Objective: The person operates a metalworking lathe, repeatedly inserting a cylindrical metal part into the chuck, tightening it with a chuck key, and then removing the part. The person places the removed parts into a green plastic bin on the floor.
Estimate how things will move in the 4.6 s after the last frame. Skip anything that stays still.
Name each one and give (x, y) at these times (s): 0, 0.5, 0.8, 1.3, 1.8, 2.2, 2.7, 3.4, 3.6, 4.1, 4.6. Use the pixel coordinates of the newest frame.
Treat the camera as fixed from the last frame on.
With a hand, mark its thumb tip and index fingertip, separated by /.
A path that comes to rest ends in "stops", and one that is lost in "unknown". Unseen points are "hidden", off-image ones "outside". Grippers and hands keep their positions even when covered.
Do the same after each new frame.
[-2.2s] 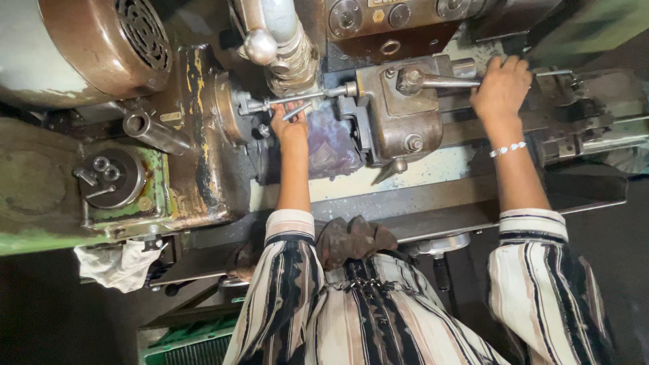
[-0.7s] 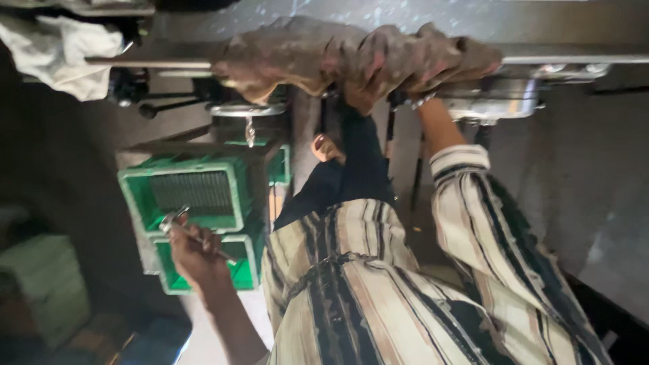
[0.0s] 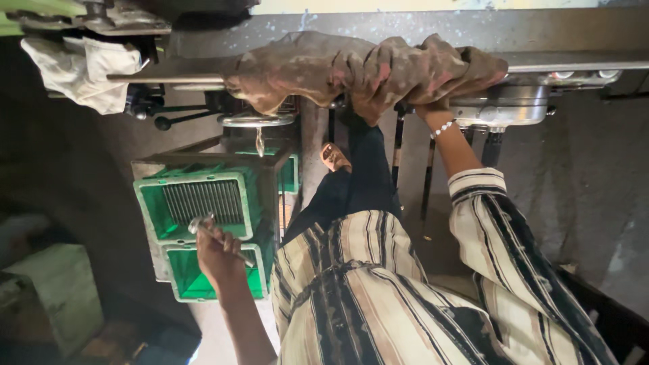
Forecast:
steel shaft: (229, 246) (289, 169) (287, 169) (297, 178) (295, 186) (288, 196) (239, 194) (272, 184) (268, 196) (295, 184) (279, 203)
metal lathe dog clamp: (200, 223) (266, 138) (267, 136) (268, 140) (272, 153) (269, 162) (213, 172) (272, 181) (268, 193) (295, 181) (300, 195)
flat metal snap gauge: hidden (360, 152) (295, 217) (311, 203) (296, 233) (285, 232) (375, 169) (576, 110) stops
left hand: (203, 227)/(209, 218) (264, 149)/(279, 150) (256, 149)/(287, 139) (296, 173)/(289, 152) (295, 184)/(293, 158) (262, 177)/(283, 154) (218, 183)/(230, 164) (286, 170)/(288, 185) (282, 181)/(283, 199) (306, 172)/(303, 175) (309, 186)/(296, 198)
right hand: (416, 78)/(420, 63) (376, 137)/(370, 137) (326, 188)/(309, 179) (338, 184)/(324, 168) (348, 213)/(315, 211) (329, 192)/(307, 192) (397, 160)/(382, 147) (469, 94)/(475, 91) (479, 55)/(482, 55) (338, 162)/(330, 165) (329, 173)/(321, 178)

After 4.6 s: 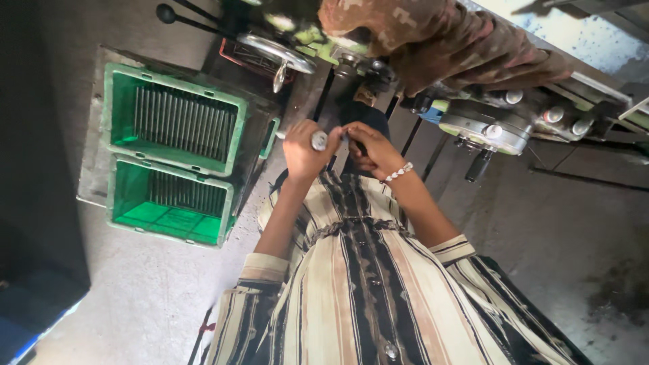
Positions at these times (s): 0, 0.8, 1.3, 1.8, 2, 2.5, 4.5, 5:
steel shaft: (300, 139) (289, 141) (323, 152) (302, 108) hidden hidden hidden hidden
steel shaft: hidden hidden hidden hidden hidden hidden (206, 185) (441, 110)
metal lathe dog clamp: (319, 141) (325, 154) (325, 111) (438, 166) (434, 176) (449, 144) hidden (507, 104)
left hand: (339, 129)/(320, 139) (329, 136)/(321, 147) (322, 119)/(326, 136) (295, 96)/(283, 94) (288, 113)/(281, 109) (200, 164)/(194, 161) (194, 149)/(201, 150) (458, 90)/(461, 94)
right hand: (352, 129)/(342, 133) (339, 135)/(345, 152) (340, 114)/(344, 112) (446, 165)/(453, 166) (442, 179)/(449, 177) (459, 150)/(466, 147) (605, 81)/(593, 73) (507, 134)/(518, 131)

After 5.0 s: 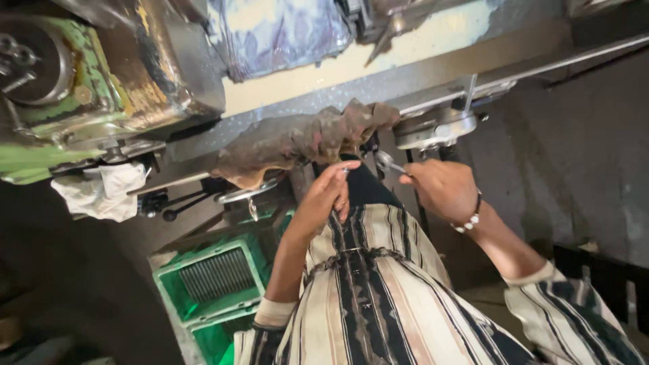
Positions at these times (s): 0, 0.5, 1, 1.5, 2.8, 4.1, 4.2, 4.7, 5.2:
steel shaft: (340, 193) (311, 174) (327, 135) (347, 156) (327, 150) outside outside outside outside
metal lathe dog clamp: (384, 160) (345, 142) (329, 124) (351, 156) (341, 103) outside outside outside outside
left hand: (338, 176)/(352, 168) (333, 136)/(347, 153) (318, 120)/(343, 118) (366, 182)/(349, 134) (369, 110)/(350, 127) outside outside outside outside
right hand: (401, 181)/(407, 174) (378, 167)/(371, 162) (359, 151)/(369, 141) (399, 139)/(381, 146) (376, 133)/(392, 109) outside outside outside outside

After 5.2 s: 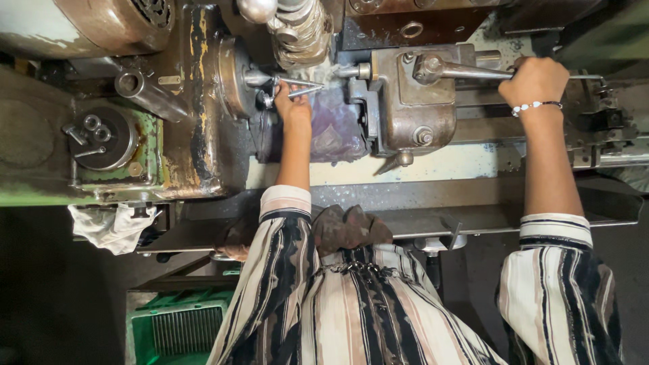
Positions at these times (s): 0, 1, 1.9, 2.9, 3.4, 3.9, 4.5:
steel shaft: (302, 91) (307, 89) (292, 104) (282, 301) (256, 339) (244, 363) (264, 341)
metal lathe dog clamp: (266, 99) (273, 102) (259, 104) (270, 267) (233, 310) (230, 329) (264, 333)
flat metal snap gauge: (454, 234) (454, 234) (454, 234) (298, 325) (310, 330) (300, 332) (310, 332)
left hand: (279, 76)/(276, 76) (285, 76)/(282, 78) (265, 85)/(269, 81) (258, 280)/(296, 256) (272, 322)/(272, 296) (238, 330)/(258, 319) (274, 326)/(291, 308)
right hand: (513, 84)/(520, 80) (519, 79)/(523, 71) (521, 165)/(525, 162) (320, 304)/(307, 301) (323, 313)/(312, 313) (315, 316)/(311, 315) (307, 325)/(301, 315)

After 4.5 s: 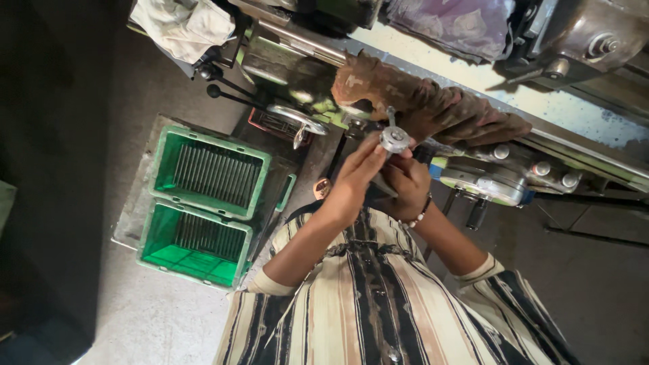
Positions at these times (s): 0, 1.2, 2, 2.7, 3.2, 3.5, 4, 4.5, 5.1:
steel shaft: (392, 145) (280, 124) (262, 205) (300, 183) (277, 208) (283, 203) (306, 185) hidden hidden
metal lathe dog clamp: (394, 138) (280, 119) (255, 192) (300, 181) (307, 213) (319, 195) (329, 151) (386, 171) (416, 188)
flat metal snap gauge: (385, 182) (476, 170) (619, 165) stops
left hand: (379, 147)/(403, 141) (292, 132)/(291, 134) (272, 187)/(270, 193) (316, 169)/(313, 177) (314, 200)/(301, 205) (314, 192)/(308, 198) (307, 179)/(303, 181) (263, 171)/(260, 168) (227, 230)/(216, 219)
right hand: (374, 178)/(378, 164) (480, 169)/(481, 152) (520, 143)/(534, 131) (340, 166)/(328, 172) (321, 188)/(321, 202) (323, 189)/(335, 205) (335, 151)/(339, 149) (400, 169)/(403, 169) (426, 184)/(430, 182)

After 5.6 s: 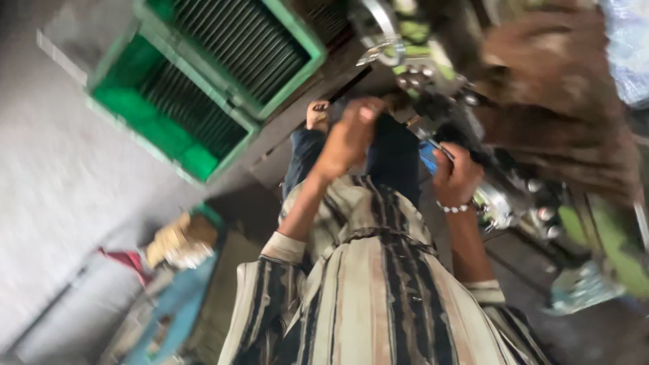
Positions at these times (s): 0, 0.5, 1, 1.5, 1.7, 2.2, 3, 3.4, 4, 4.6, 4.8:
steel shaft: (350, 114) (476, 170) (486, 204) (457, 140) (360, 128) (314, 144) (590, 148) (617, 169) outside outside outside
metal lathe dog clamp: (424, 135) (498, 163) (480, 214) (452, 123) (370, 111) (329, 109) (623, 148) outside outside outside hidden
left hand: (365, 115)/(375, 111) (492, 151)/(496, 162) (494, 224)/(515, 204) (454, 131)/(455, 130) (369, 106)/(372, 110) (322, 97)/(328, 114) (607, 159)/(584, 152) outside/(638, 163) outside outside outside
right hand: (437, 151)/(444, 148) (490, 191)/(512, 192) (480, 204)/(465, 207) (520, 172)/(513, 174) (535, 178)/(535, 176) (531, 183)/(529, 181) (627, 200)/outside outside outside outside outside

